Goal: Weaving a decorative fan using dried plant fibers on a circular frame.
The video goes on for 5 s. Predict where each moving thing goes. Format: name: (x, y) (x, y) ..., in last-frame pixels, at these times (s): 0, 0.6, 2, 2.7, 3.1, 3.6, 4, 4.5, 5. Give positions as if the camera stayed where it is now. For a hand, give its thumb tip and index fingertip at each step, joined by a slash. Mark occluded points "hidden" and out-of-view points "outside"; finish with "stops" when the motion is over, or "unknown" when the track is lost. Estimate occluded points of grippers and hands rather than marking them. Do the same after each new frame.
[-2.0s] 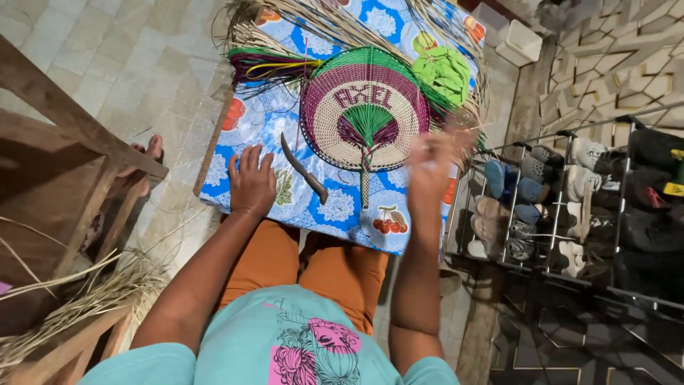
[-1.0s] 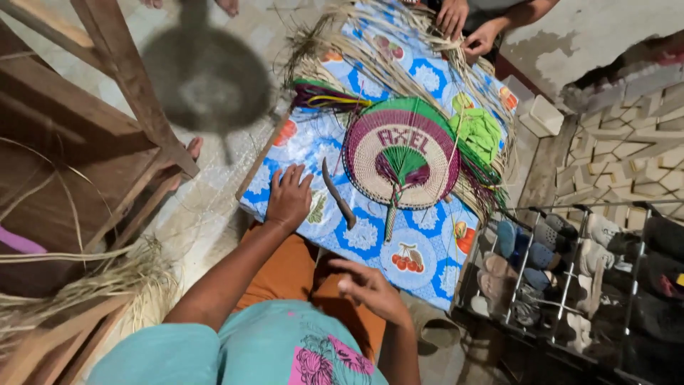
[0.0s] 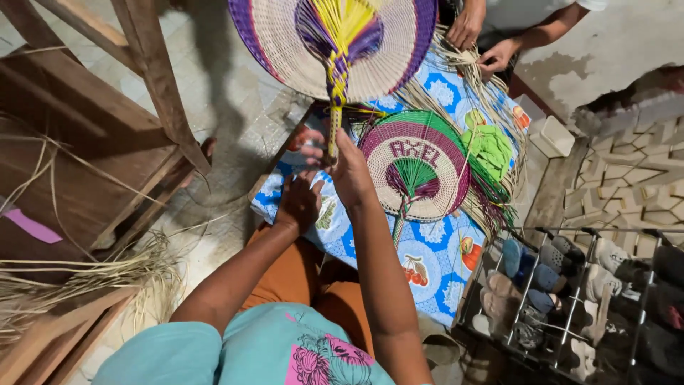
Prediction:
green and maroon woven fan lettered AXEL: (413, 166) (413, 166) (413, 166) (413, 166) (413, 166) (413, 166) (413, 166) (437, 163) (471, 134)
purple and yellow woven fan: (333, 13) (353, 59) (371, 144) (372, 144) (371, 144) (288, 171) (463, 212) (474, 269) (448, 249)
left hand: (319, 195)/(322, 182) (319, 193)/(323, 182) (332, 198)/(328, 188) (333, 201)/(328, 184) (335, 200)/(329, 186) (331, 197)/(336, 187) (356, 182)/(357, 170) (374, 165)/(364, 155) (402, 151)/(400, 147)
right hand: (338, 133)/(321, 125) (337, 190)/(329, 190) (362, 237)/(360, 230) (363, 239)/(362, 232) (362, 239)/(362, 231) (341, 255)/(334, 248) (423, 302)/(426, 294) (435, 342)/(432, 338) (422, 341)/(423, 332)

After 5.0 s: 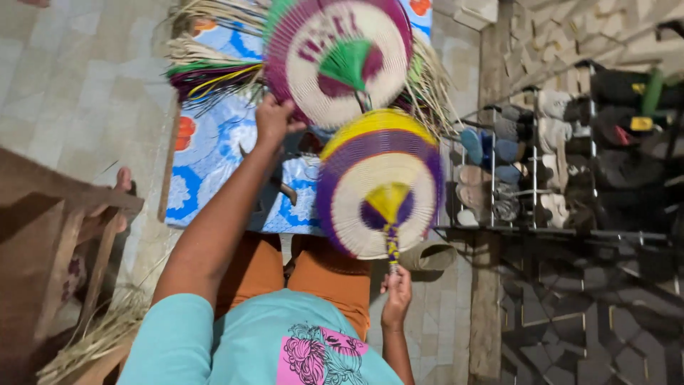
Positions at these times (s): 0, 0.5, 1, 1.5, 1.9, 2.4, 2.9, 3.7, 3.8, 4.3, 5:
green and maroon woven fan lettered AXEL: (338, 56) (272, 22) (366, 51) (384, 87) stops
purple and yellow woven fan: (379, 184) (359, 179) (357, 191) (348, 187) (338, 180) (327, 184) (328, 182) (340, 190) (337, 191) (306, 206) (303, 186)
dark curved knife: (280, 185) (280, 185) (280, 185) (280, 185) (280, 185) (280, 185) (280, 185) (205, 206) (192, 205) (158, 197) (245, 202)
thin maroon fiber strand: hidden hidden (258, 110) (258, 110) (265, 120) (273, 133) (235, 121) hidden hidden hidden hidden
left hand: (293, 104)/(289, 99) (246, 76)/(243, 76) (332, 95)/(328, 93) (263, 164)/(270, 152) (255, 168)/(245, 157) (246, 167)/(243, 165) (209, 132)/(204, 126) (226, 217)/(219, 210) (215, 216)/(208, 215) (187, 199)/(177, 198) (268, 237)/(260, 233)
right hand: (395, 277)/(394, 268) (387, 259)/(385, 253) (383, 269)/(381, 262) (380, 264)/(377, 258) (372, 257)/(370, 251) (364, 255)/(360, 250) (365, 255)/(362, 251) (375, 262)/(373, 257) (374, 262)/(371, 256) (383, 231)/(380, 222) (265, 198)/(260, 176)

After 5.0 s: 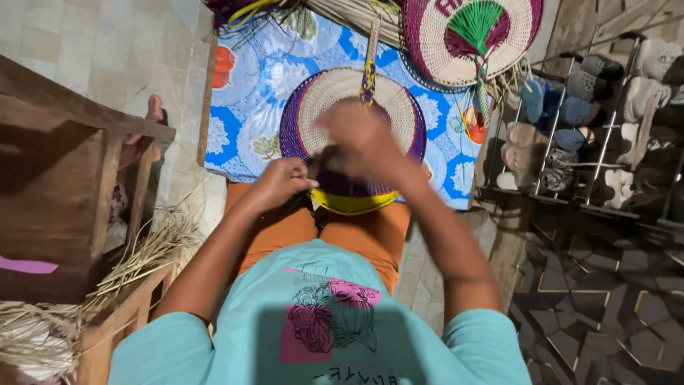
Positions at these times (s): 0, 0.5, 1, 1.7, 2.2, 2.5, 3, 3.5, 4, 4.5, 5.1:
dark curved knife: (317, 167) (379, 225) (383, 206) (388, 177) (354, 192) (384, 172) (434, 149) (431, 146) (430, 146) (444, 141) (391, 145)
thin maroon fiber strand: hidden (367, 216) (360, 210) (362, 198) (346, 197) (350, 198) (363, 164) (360, 159) (360, 160) (359, 143) (358, 145)
left hand: (314, 187)/(305, 182) (355, 214)/(350, 226) (354, 209)/(352, 218) (342, 200)/(340, 203) (340, 204)/(337, 205) (321, 199)/(320, 203) (313, 162)/(307, 168) (306, 151)/(302, 160) (307, 152)/(303, 160) (300, 119)/(301, 122) (333, 141)/(337, 145)
right hand: (320, 150)/(319, 126) (402, 224)/(390, 206) (366, 219)/(364, 206) (384, 187)/(380, 177) (347, 203)/(353, 203) (380, 189)/(381, 188) (417, 166)/(418, 167) (412, 167)/(414, 168) (413, 166)/(414, 168) (427, 147)/(431, 149) (374, 145)/(379, 133)

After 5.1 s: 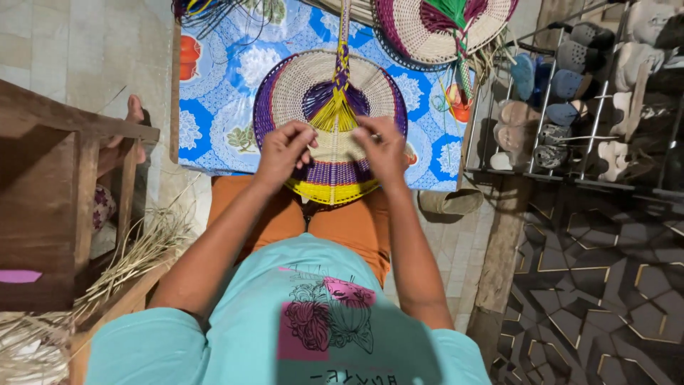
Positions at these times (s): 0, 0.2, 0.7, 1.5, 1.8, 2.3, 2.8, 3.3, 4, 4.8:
green and maroon woven fan lettered AXEL: (445, 15) (445, 15) (445, 15) (445, 15) (445, 15) (445, 15) outside outside (118, 75) (169, 64)
dark curved knife: (370, 130) (351, 124) (354, 125) (361, 136) stops
thin maroon fiber strand: (336, 133) (344, 127) (338, 146) (330, 159) (397, 147) (415, 114) hidden hidden (344, 105) (304, 132)
left hand: (309, 131)/(313, 134) (319, 138)/(320, 141) (320, 150)/(323, 150) (300, 135)/(304, 135) (291, 124)/(294, 117) (248, 58)/(250, 57) (349, 21)/(336, 5) (241, 33)/(229, 13) (149, 151)/(153, 149) (181, 133)/(174, 142)
right hand: (352, 131)/(356, 118) (345, 128)/(342, 135) (360, 139)/(358, 138) (321, 161)/(319, 177) (383, 142)/(373, 153) (420, 111)/(408, 112) (431, 79)/(435, 88) (462, 76)/(458, 87) (327, 122)/(331, 134) (290, 145)/(293, 158)

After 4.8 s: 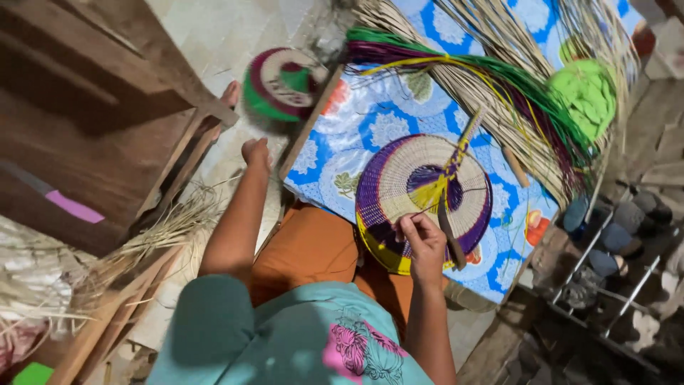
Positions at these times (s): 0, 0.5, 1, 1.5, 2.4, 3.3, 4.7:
thin maroon fiber strand: (422, 213) (321, 158) (403, 114) hidden hidden hidden hidden
bundle of green, purple and yellow fibers: (446, 59) (446, 59) (446, 59) (446, 59) (521, 28) (578, 39) (572, 56)
left hand: (268, 134)/(256, 138) (305, 179)/(315, 169) (300, 143)/(305, 138) (345, 64)/(346, 56) (369, 101)/(373, 95) (376, 94)/(378, 87) (372, 100)/(374, 98)
right hand: (404, 217)/(401, 229) (322, 143)/(324, 155) (414, 113)/(410, 118) (508, 146)/(504, 147) (389, 77)/(380, 93) (398, 97)/(403, 117) (395, 106)/(395, 114)

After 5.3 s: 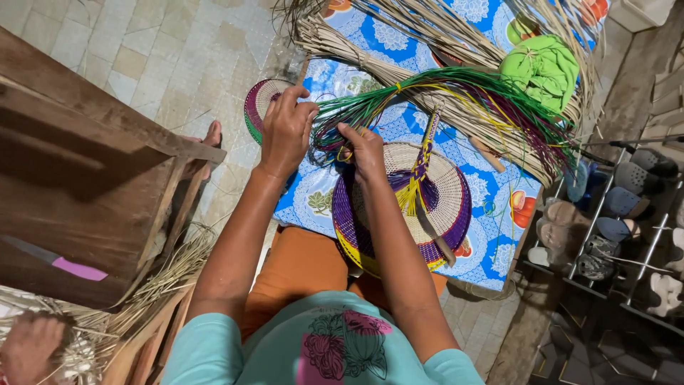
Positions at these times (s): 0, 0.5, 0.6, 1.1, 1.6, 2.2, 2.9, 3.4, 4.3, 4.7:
thin green fiber strand: hidden hidden hidden hidden hidden hidden hidden (325, 109) (262, 138) (237, 204)
left hand: (315, 108)/(313, 111) (294, 100)/(296, 105) (294, 101)/(297, 108) (287, 108)/(293, 109) (295, 114)/(301, 108) (324, 133)/(320, 134) (312, 129)/(312, 128) (307, 126)/(308, 126) (225, 150)/(228, 149) (163, 269)/(173, 264)
right hand: (340, 125)/(343, 133) (345, 119)/(343, 127) (342, 119)/(340, 127) (338, 117)/(346, 132) (339, 117)/(347, 133) (339, 117)/(352, 133) (338, 122)/(346, 133) (335, 121)/(340, 129) (389, 105)/(383, 87) (394, 98)/(388, 80)

